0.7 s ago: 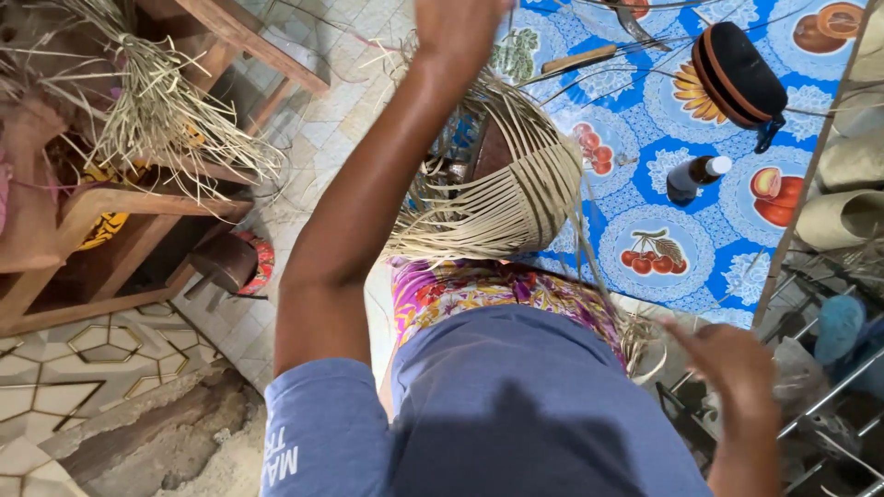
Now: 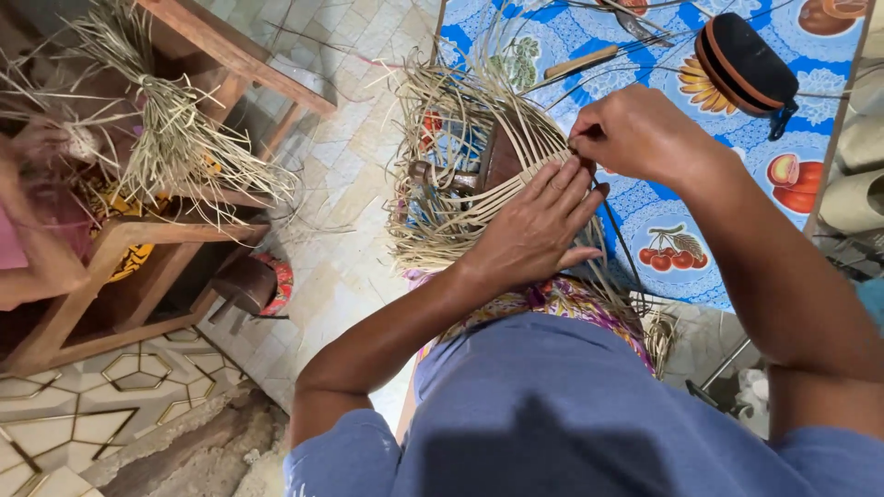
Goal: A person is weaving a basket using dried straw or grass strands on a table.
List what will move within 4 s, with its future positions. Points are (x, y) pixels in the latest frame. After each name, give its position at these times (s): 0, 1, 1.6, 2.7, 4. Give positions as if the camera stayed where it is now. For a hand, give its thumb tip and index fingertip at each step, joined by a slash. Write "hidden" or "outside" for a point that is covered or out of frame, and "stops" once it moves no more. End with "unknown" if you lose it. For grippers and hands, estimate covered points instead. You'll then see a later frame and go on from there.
partly woven straw basket: (490, 173) (492, 171) (510, 216) (511, 180) (497, 182)
long straw weaving strand: hidden (568, 135) (239, 55) (502, 172) (500, 179)
left hand: (606, 255)/(604, 187) (595, 247)/(604, 187) (593, 162)/(573, 146) (481, 185)/(485, 181) (478, 192)/(481, 189)
right hand: (578, 138)/(578, 149) (572, 142)/(574, 149) (328, 121)/(327, 115) (578, 223)/(576, 141) (541, 162)/(543, 152)

